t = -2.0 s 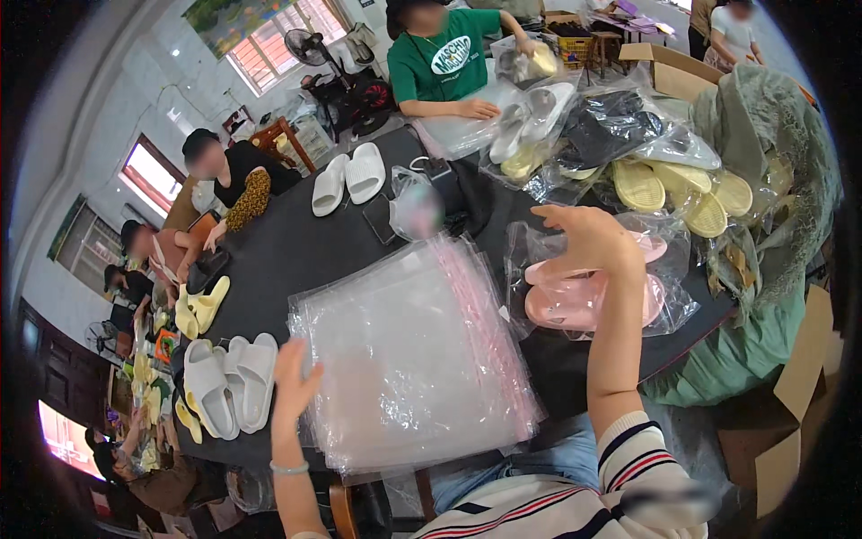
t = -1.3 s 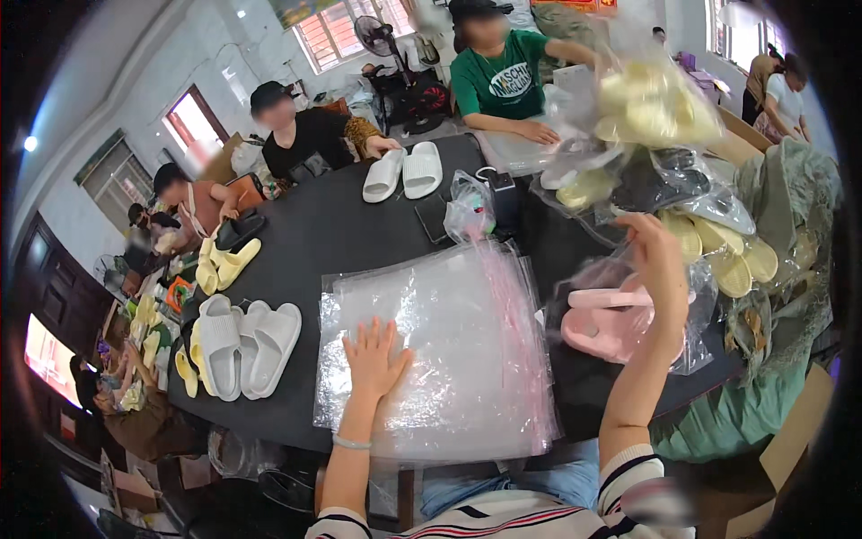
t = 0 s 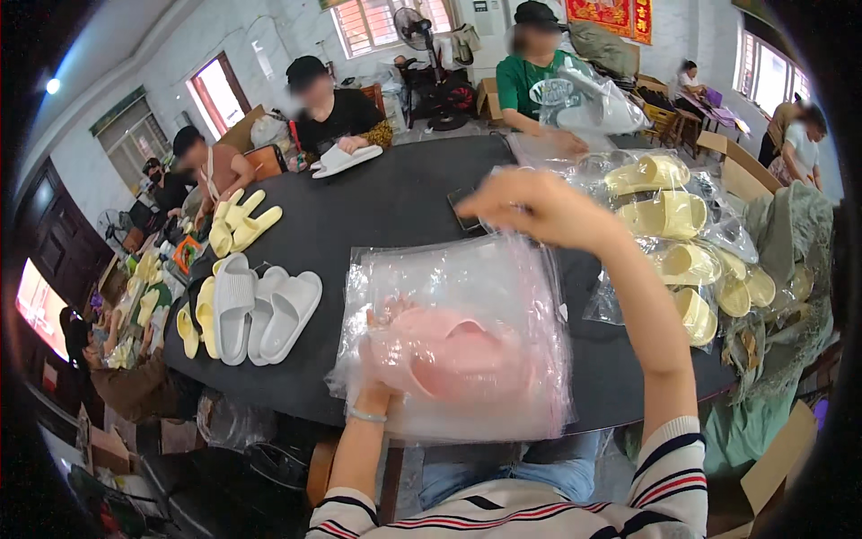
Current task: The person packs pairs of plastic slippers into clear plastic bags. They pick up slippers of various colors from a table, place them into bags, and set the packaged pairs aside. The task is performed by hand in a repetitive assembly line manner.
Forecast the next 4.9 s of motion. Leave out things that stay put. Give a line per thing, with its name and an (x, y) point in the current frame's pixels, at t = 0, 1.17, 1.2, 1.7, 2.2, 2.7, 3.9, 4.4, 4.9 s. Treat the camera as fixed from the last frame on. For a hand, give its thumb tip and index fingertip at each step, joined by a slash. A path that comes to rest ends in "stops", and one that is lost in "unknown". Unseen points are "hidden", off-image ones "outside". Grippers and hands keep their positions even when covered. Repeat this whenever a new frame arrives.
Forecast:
pair of pink slippers: (451, 353) (449, 354) (449, 355) (458, 365) (459, 344) (460, 345) (613, 338) (434, 298) (435, 316)
clear plastic bag: (451, 330) (456, 345) (457, 346) (459, 354) (462, 340) stops
left hand: (425, 333)/(415, 307) (414, 363)/(408, 341) (414, 363)/(408, 341) (418, 335)/(411, 315) (412, 330)/(407, 313) (396, 291)/(385, 278) (425, 331)/(401, 302) (405, 325)/(392, 303) (405, 327)/(393, 307)
right hand: (491, 224)/(471, 213) (503, 376)/(497, 338) (503, 382)/(494, 347) (477, 380)/(473, 356) (464, 339)/(459, 324) (467, 344)/(457, 328) (630, 328)/(634, 304) (466, 280)/(461, 277) (509, 309)/(505, 299)

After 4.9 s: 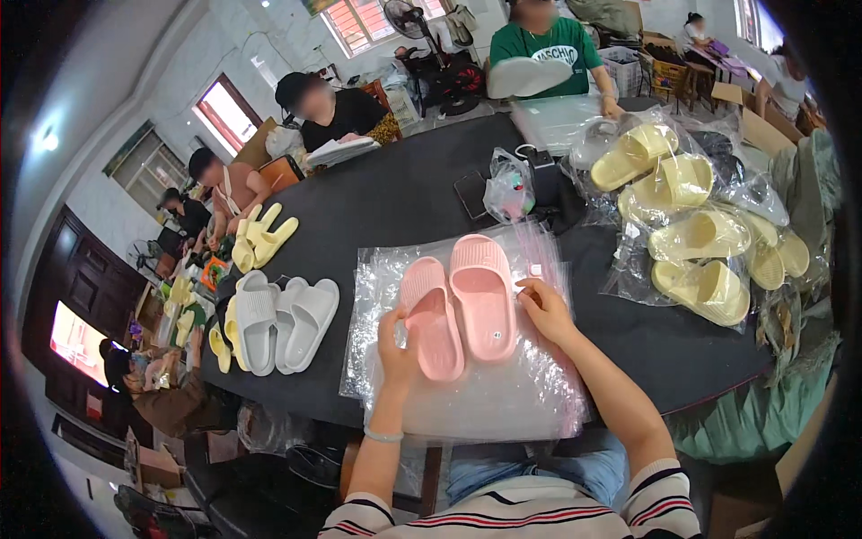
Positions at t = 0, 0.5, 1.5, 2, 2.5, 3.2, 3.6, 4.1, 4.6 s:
pair of pink slippers: (458, 307) (453, 303) (316, 183) (319, 199) stops
pair of yellow slippers: (700, 263) (700, 263) (700, 263) (700, 263) (700, 263) (613, 226) (370, 286) (430, 352) (420, 352)
clear plastic bag: (684, 263) (684, 263) (684, 263) (684, 263) (684, 263) (614, 210) (411, 267) (446, 346) (433, 335)
left hand: (416, 327)/(402, 309) (456, 309)/(452, 304) (323, 192)/(304, 165) (447, 317)/(432, 288) (445, 313)/(430, 286) (452, 313)/(435, 287) (425, 306)/(416, 289) (406, 294)/(415, 290) (380, 322)/(405, 315)
right hand: (522, 298)/(518, 288) (518, 303)/(514, 292) (517, 312)/(512, 303) (511, 314)/(507, 307) (597, 272)/(619, 235) (602, 73)/(576, 42) (573, 168)/(566, 145) (566, 371)/(547, 349) (478, 228)/(434, 233)

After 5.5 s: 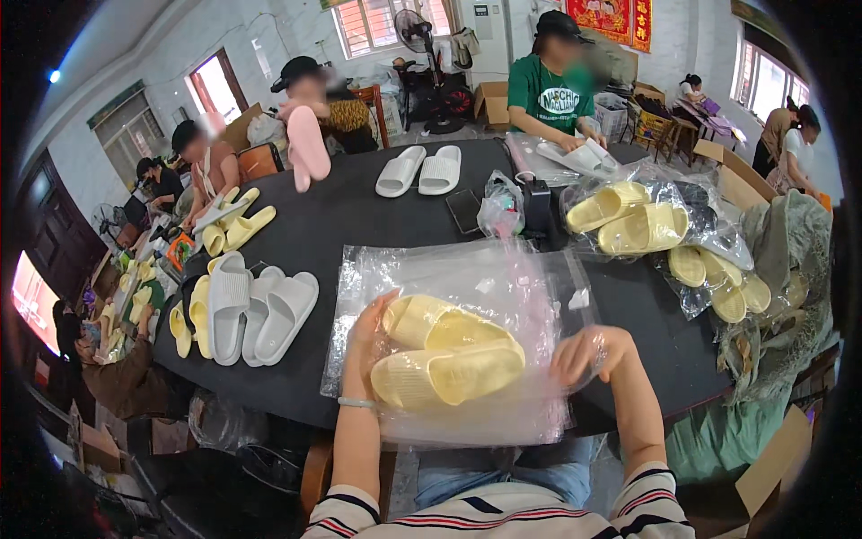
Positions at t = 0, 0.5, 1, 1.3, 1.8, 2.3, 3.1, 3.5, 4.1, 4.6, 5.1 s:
pair of yellow slippers: (444, 353) (436, 355) (449, 356) (481, 343) (503, 346) (465, 340) (596, 276) (475, 336) (493, 336) (466, 351) (301, 189)
clear plastic bag: (471, 344) (463, 347) (468, 349) (477, 346) (467, 346) (455, 344) stops
left hand: (380, 299)/(401, 295) (371, 297)/(393, 292) (372, 295)/(393, 288) (367, 296)/(389, 290) (393, 299)/(382, 288) (398, 336)/(392, 312) (422, 353)/(395, 317) (409, 352)/(390, 315) (466, 353)/(481, 319) (445, 336)/(452, 331) (269, 188)/(278, 167)
right hand: (595, 384)/(575, 384) (463, 366)/(466, 353) (440, 359)/(426, 338) (474, 346)/(460, 328) (503, 344)/(494, 327) (455, 335)/(453, 322) (616, 271)/(614, 249) (493, 338)/(501, 329) (527, 293)/(524, 296) stops

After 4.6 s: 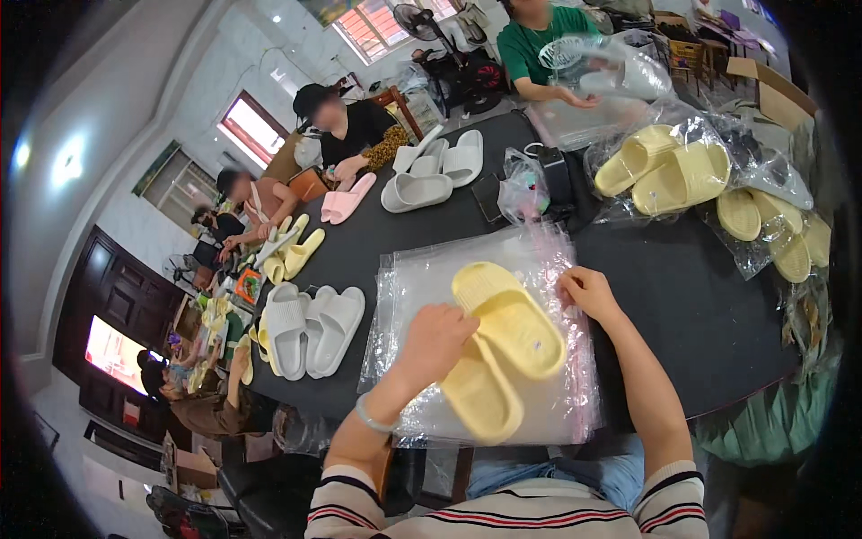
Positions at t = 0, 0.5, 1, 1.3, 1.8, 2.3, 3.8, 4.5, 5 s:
pair of yellow slippers: (494, 348) (329, 215) (342, 232) stops
pair of yellow slippers: (663, 171) (663, 171) (663, 171) (663, 171) (696, 183) (712, 210) (494, 324) (485, 332) (489, 329)
clear plastic bag: (663, 171) (663, 171) (663, 171) (663, 171) (691, 184) (711, 210) (489, 335) (479, 342) (487, 341)
left hand: (466, 337)/(473, 331) (294, 225)/(297, 205) (434, 323)/(423, 299) (436, 322)/(425, 297) (437, 323)/(424, 300) (438, 325)/(424, 302) (406, 336)/(403, 317) (400, 348)/(391, 329) (436, 335)/(420, 313)
right hand: (564, 279)/(562, 287) (565, 278)/(561, 283) (575, 267)/(574, 251) (666, 206)/(679, 192) (710, 196)/(728, 187) (759, 226)/(761, 173) (574, 292)/(563, 251) (579, 232)/(574, 221) (512, 343)/(497, 320)

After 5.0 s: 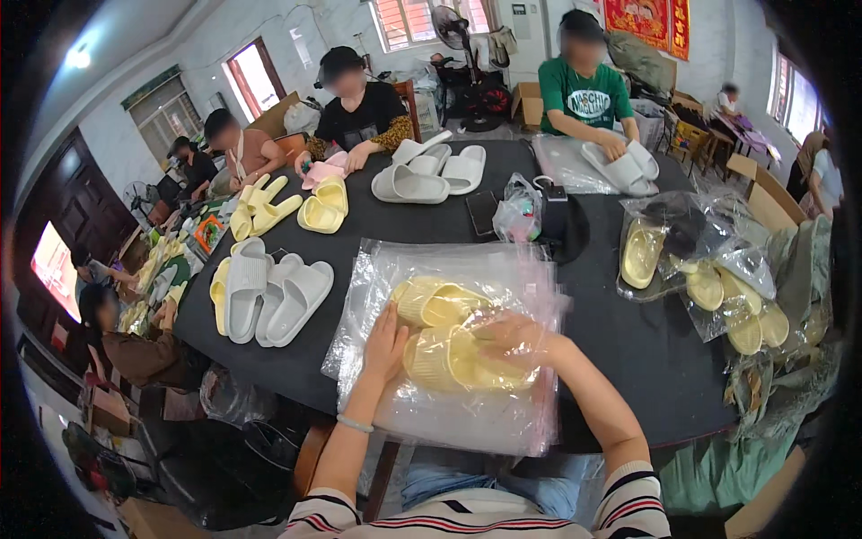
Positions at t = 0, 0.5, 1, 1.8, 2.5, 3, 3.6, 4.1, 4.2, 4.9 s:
pair of yellow slippers: (461, 334) (459, 331) (677, 342) (413, 303) (414, 302) (415, 301) (421, 303) (397, 296) (372, 293) (314, 302)
clear plastic bag: (465, 344) (457, 342) (448, 347) (454, 346) (472, 346) (471, 342) (469, 338) (449, 347) stops
left hand: (404, 329)/(391, 303) (399, 325)/(402, 305) (429, 339)/(414, 308) (385, 331)/(364, 310) (382, 333)/(368, 308) (386, 335)/(372, 314) (387, 336)/(379, 309) (380, 284)/(382, 274) (353, 285)/(356, 276) (298, 298)/(299, 293)
right hand: (483, 352)/(472, 327) (457, 326)/(449, 314) (689, 342)/(690, 325) (447, 315)/(448, 307) (480, 403)/(487, 390) (468, 385)/(479, 378) (540, 372)/(548, 361) (475, 373)/(489, 326) stops

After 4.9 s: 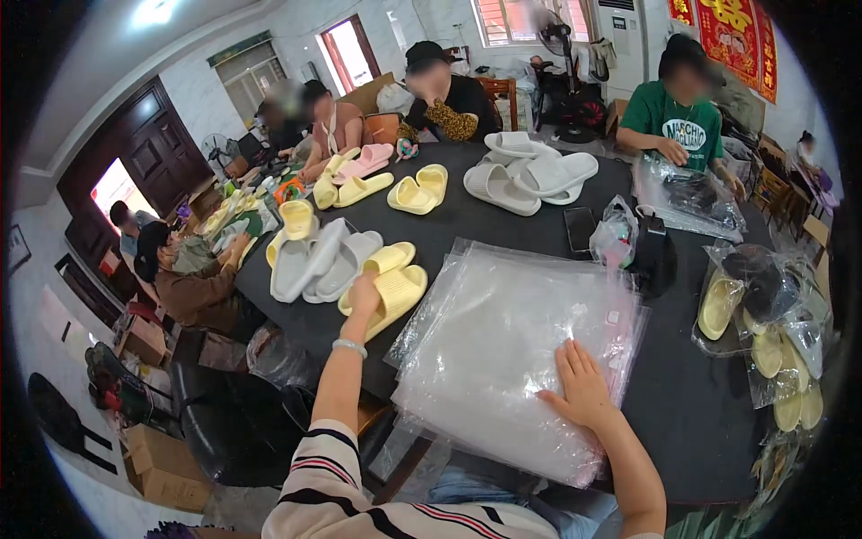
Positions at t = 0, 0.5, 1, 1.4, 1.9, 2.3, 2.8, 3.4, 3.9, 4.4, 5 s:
pair of yellow slippers: (385, 286) (361, 281) (355, 272) (339, 258) stops
left hand: (369, 279)/(370, 274) (349, 302)/(341, 283) (345, 310)/(344, 296) (332, 289)/(327, 279) (399, 290)/(400, 280) (422, 315)/(425, 302) (435, 311)/(445, 314) (447, 307)/(448, 308) (451, 450)/(483, 395) (471, 455)/(503, 408) (475, 452)/(503, 401)
right hand: (541, 394)/(561, 350) (539, 394)/(560, 350) (544, 395)/(562, 351) (540, 393)/(559, 351) (597, 353)/(620, 319) (614, 337)/(640, 320) (605, 343)/(631, 324) (599, 345)/(628, 321) (592, 316)/(611, 285) (534, 251)/(549, 256) (509, 281)/(529, 284)

